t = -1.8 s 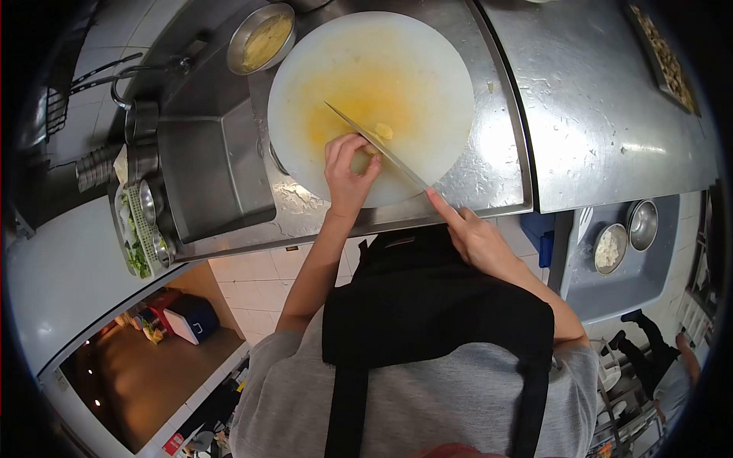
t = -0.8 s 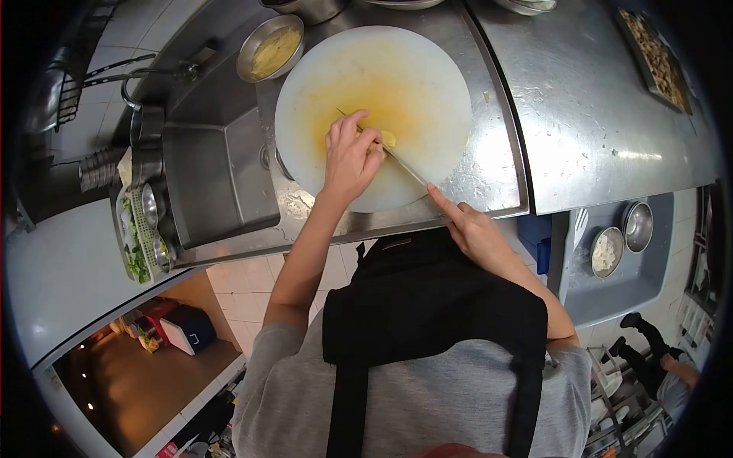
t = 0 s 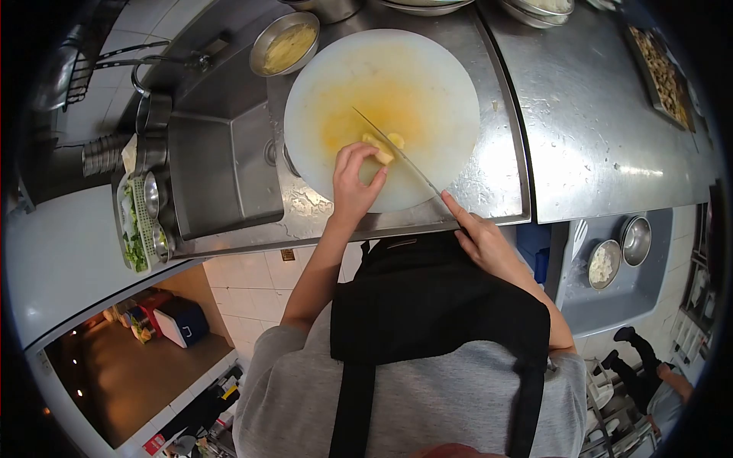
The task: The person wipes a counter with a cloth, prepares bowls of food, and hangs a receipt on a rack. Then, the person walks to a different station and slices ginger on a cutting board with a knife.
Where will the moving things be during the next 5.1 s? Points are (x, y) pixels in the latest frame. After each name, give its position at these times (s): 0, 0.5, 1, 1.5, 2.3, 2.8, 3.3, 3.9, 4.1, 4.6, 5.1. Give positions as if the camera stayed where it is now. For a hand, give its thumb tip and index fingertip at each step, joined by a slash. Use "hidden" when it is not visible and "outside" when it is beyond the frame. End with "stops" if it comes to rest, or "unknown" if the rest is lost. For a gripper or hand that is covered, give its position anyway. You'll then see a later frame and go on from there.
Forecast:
large chef's knife: (413, 166) (421, 159) (418, 164) (417, 180) (427, 179) (420, 183) (430, 182) (404, 178) (403, 179) (399, 181) (394, 174)
left hand: (382, 167)/(375, 148) (378, 165)/(375, 144) (366, 159)/(369, 142) (384, 171)/(377, 154) (361, 158)/(371, 143) (375, 168)/(368, 155) (377, 160)/(380, 141) (360, 159)/(360, 145) stops
right hand: (459, 231)/(448, 189) (461, 228)/(456, 185) (461, 233)/(452, 191) (470, 248)/(454, 209) (473, 250)/(462, 211) (469, 251)/(457, 211) (472, 255)/(463, 212) (456, 243)/(440, 203) (454, 248)/(437, 208) (451, 255)/(431, 212) (441, 238)/(427, 198)

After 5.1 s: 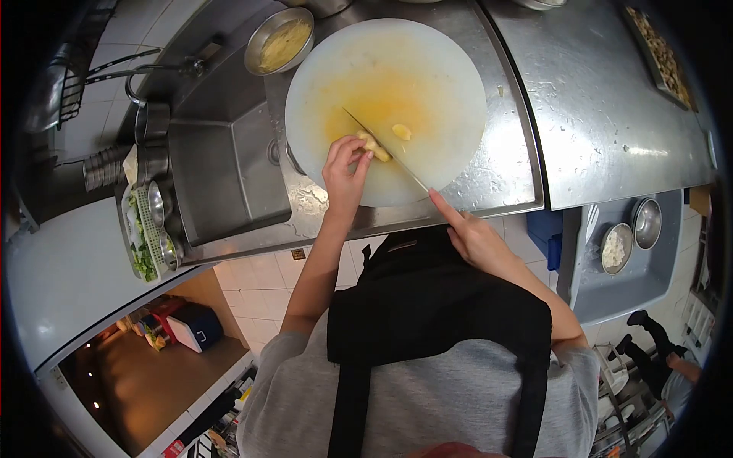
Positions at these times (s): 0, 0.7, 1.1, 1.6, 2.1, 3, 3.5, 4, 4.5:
large chef's knife: (402, 166) (425, 160) (449, 144) (438, 151) (439, 150) (445, 166) (428, 173) stops
peeled ginger knob: (374, 148) (373, 146) (373, 145) (386, 136) (380, 152) (390, 147) (386, 148) (382, 152) (382, 153)
left hand: (370, 150)/(364, 139) (355, 128)/(362, 120) (316, 137)/(309, 130) (382, 142)/(385, 123) (380, 161)/(380, 141) (391, 158)/(385, 138) stops
right hand: (454, 230)/(438, 189) (469, 223)/(452, 187) (486, 223)/(480, 181) (476, 229)/(471, 186) (477, 229)/(475, 188) (485, 224)/(481, 187) (491, 252)/(472, 205) (482, 255)/(469, 206) (481, 253)/(469, 203)

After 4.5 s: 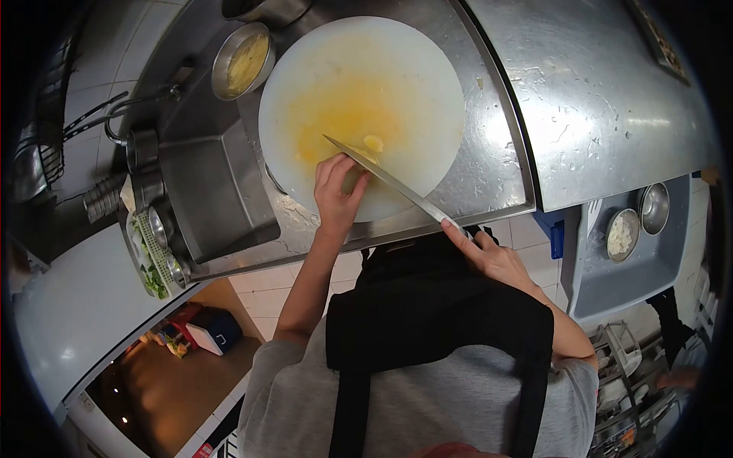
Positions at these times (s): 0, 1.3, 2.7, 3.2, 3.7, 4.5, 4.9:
large chef's knife: (400, 187) (391, 174) (392, 178) (391, 176) (423, 148) (440, 169) (429, 176)
right hand: (464, 266)/(447, 217) (455, 234)/(431, 198) (457, 239)/(433, 201) (458, 240)/(435, 200) (472, 230)/(465, 187) (475, 251)/(476, 212) (467, 257)/(468, 218)

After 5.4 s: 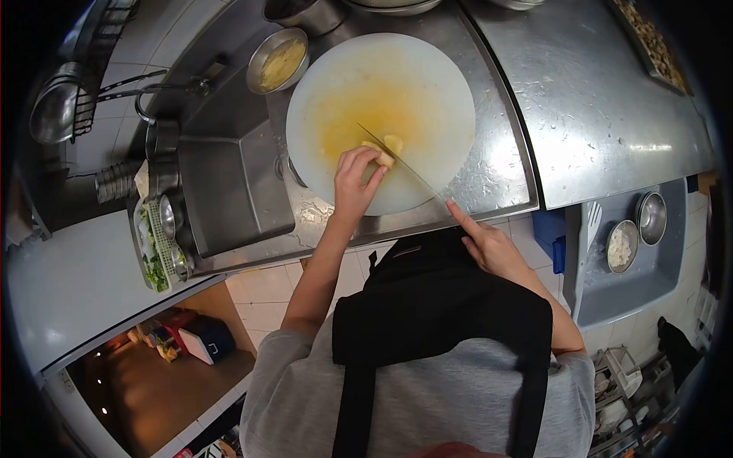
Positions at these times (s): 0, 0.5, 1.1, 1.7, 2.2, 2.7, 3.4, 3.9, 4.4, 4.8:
large chef's knife: (416, 175) (416, 178) (410, 177) (409, 172) (403, 166) (409, 168) (403, 168) (398, 162) stops
right hand: (466, 237)/(453, 198) (468, 244)/(452, 203) (464, 248)/(446, 205) (465, 238)/(446, 199) (460, 226)/(440, 188) (466, 229)/(444, 190) (459, 230)/(440, 192) (455, 222)/(434, 182) (462, 224)/(439, 187) (456, 217)/(435, 177)

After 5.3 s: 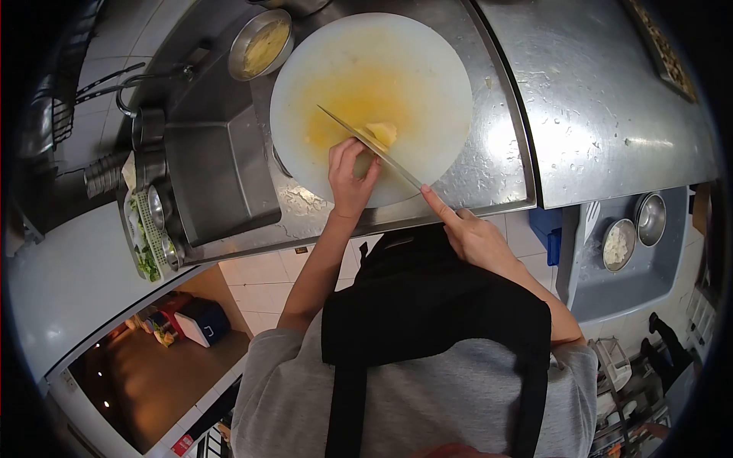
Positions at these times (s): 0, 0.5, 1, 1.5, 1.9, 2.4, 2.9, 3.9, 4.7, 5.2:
large chef's knife: (387, 160) (392, 161) (391, 153) (387, 161) (381, 154) (388, 152) (395, 165) (396, 133) (417, 99) (405, 83)
peeled ginger knob: (365, 149) (369, 149) (369, 145) (366, 149) (368, 148) (368, 144) (365, 136) (353, 162) (360, 155) (359, 156)
left hand: (376, 155)/(366, 140) (376, 155)/(367, 141) (377, 154)/(367, 142) (376, 156)/(366, 142) (376, 155)/(366, 142) (377, 155)/(367, 142) (368, 139)/(369, 133) (357, 165)/(346, 149) (362, 170)/(353, 151) (358, 171)/(344, 150)
right hand: (449, 227)/(427, 186) (454, 222)/(428, 183) (447, 212)/(424, 171) (451, 228)/(423, 190) (443, 219)/(419, 180) (447, 215)/(422, 177) (447, 218)/(416, 176) (438, 212)/(436, 165) (453, 164)/(454, 119) (441, 137)/(447, 99)

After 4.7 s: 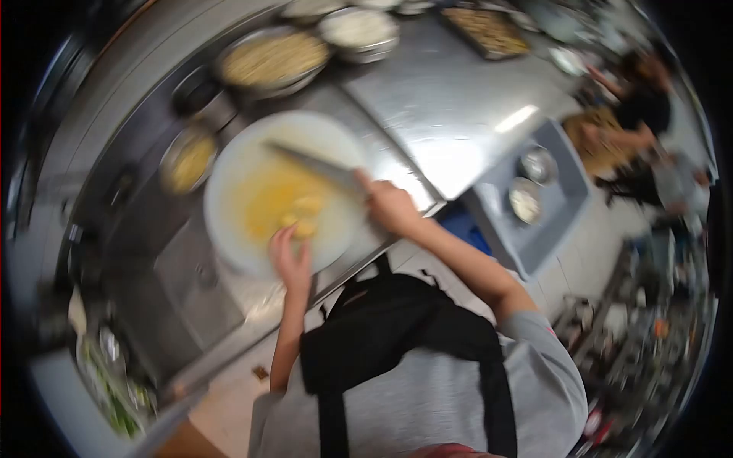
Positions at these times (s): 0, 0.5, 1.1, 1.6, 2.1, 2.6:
large chef's knife: (326, 168) (315, 159) (334, 168) (334, 168) hidden hidden
left hand: (304, 239)/(293, 225) (302, 238)/(287, 224) (442, 270)/(441, 264) (581, 309)/(582, 323) (624, 294)/(617, 307) (639, 249)/(637, 253)
right hand: (370, 202)/(358, 168) (354, 187)/(348, 157) (501, 306)/(516, 280) (563, 353)/(579, 330) (600, 312)/(610, 301) (567, 351)/(564, 353)

